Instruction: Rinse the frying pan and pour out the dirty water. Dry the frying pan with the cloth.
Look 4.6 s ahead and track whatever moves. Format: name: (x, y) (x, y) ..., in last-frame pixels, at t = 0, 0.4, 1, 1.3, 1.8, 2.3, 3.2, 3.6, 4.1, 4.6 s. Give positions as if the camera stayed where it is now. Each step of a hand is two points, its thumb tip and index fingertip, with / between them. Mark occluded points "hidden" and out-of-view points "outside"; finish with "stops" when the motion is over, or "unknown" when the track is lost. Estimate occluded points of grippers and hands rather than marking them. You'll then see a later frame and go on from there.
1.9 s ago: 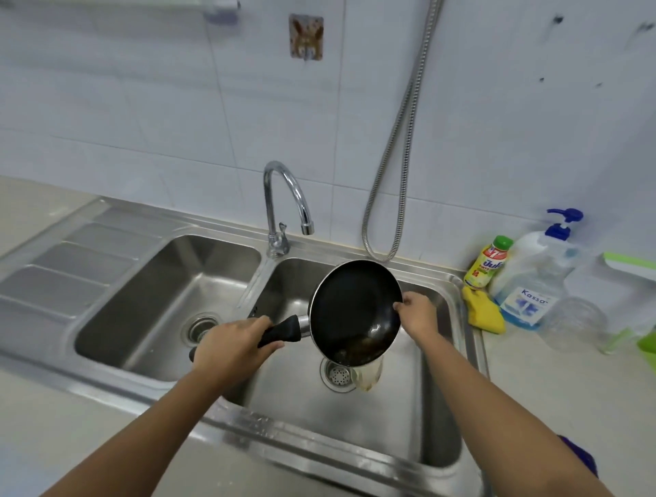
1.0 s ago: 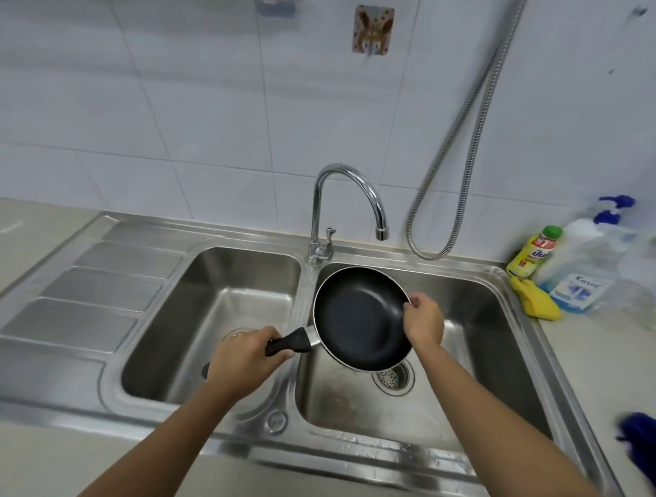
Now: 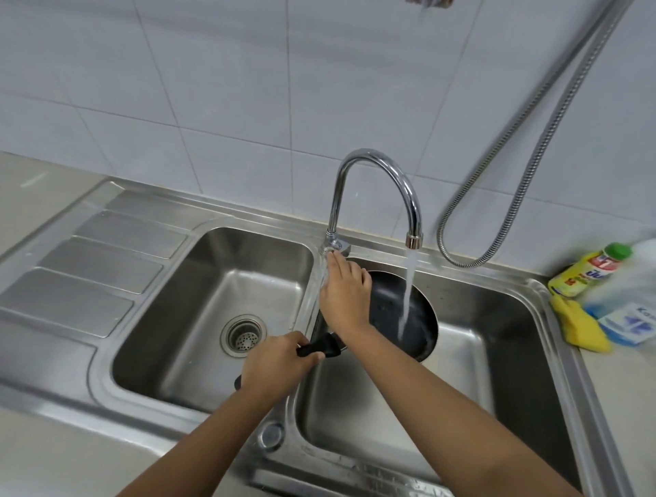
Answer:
black frying pan: (390, 318) (385, 320) (372, 321) (368, 320) (399, 352) (443, 330) (527, 357) (590, 406) outside outside
chrome faucet lever: (333, 249) (333, 250) (344, 236) (350, 230) stops
left hand: (322, 349)/(309, 347) (318, 351)/(306, 349) (311, 349)/(298, 349) (302, 350)/(290, 348) (315, 376)/(303, 380) (363, 350)/(348, 337) (412, 392)/(396, 382) (477, 414)/(454, 404) (562, 462)/(540, 490) outside
right hand: (329, 282)/(332, 249) (328, 293)/(333, 254) (326, 245)/(355, 213) (382, 275)/(397, 249) (453, 335)/(449, 342) (487, 325)/(488, 339) (602, 355)/(593, 342) outside outside outside

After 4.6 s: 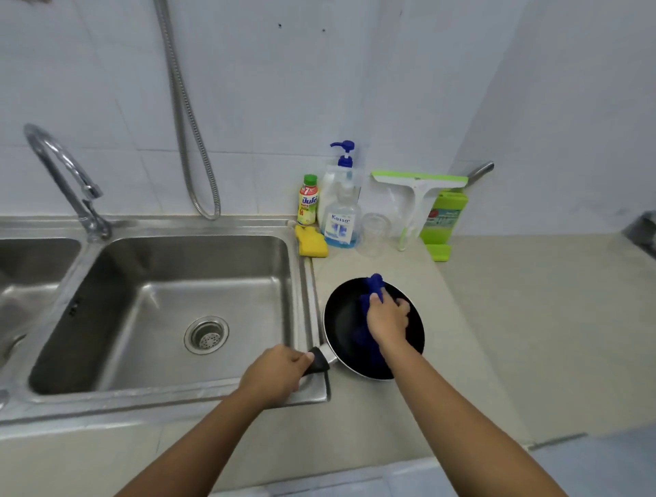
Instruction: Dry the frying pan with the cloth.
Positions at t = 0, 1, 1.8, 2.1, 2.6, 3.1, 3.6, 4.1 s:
black frying pan: (371, 328) (367, 328) (370, 329) (374, 332) (391, 295) (378, 303) (356, 290) (367, 282)
dark blue cloth: (371, 313) (386, 326) (352, 353) (383, 366) (426, 292) (394, 271) (369, 257) (402, 263)
left hand: (309, 351)/(295, 381) (316, 367)/(305, 365) (318, 365)/(305, 363) (321, 366)/(311, 352) (350, 347)/(340, 362) (349, 356)/(340, 384) (320, 346)/(300, 363) (324, 346)/(302, 370)
right hand: (374, 294)/(372, 291) (371, 345)/(375, 319) (346, 352)/(356, 356) (381, 352)/(392, 363) (432, 310)/(428, 282) (393, 275)/(398, 252) (366, 240)/(368, 228) (404, 226)/(393, 233)

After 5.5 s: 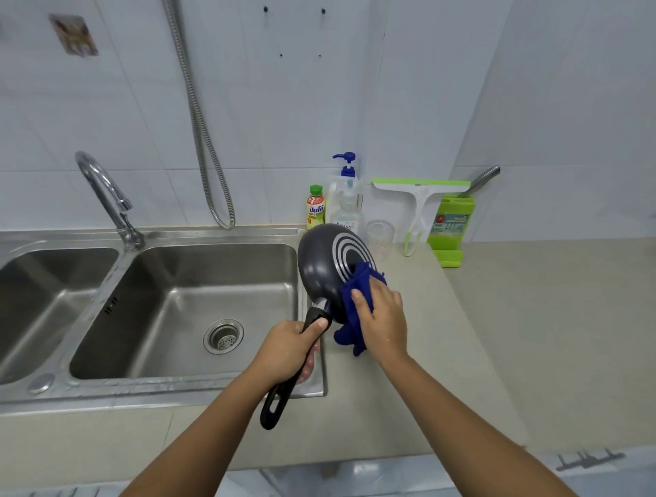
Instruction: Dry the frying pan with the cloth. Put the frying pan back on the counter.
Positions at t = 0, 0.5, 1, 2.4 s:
black frying pan: (336, 271) (341, 262) (429, 252) (495, 290)
dark blue cloth: (358, 304) (375, 349) (393, 353) (393, 353)
left hand: (325, 318)/(316, 348) (322, 320)/(308, 342) (407, 315)/(396, 327) (517, 341)/(519, 350)
right hand: (357, 290)/(364, 276) (379, 331)/(383, 321) (461, 269)/(478, 272) (522, 312)/(517, 300)

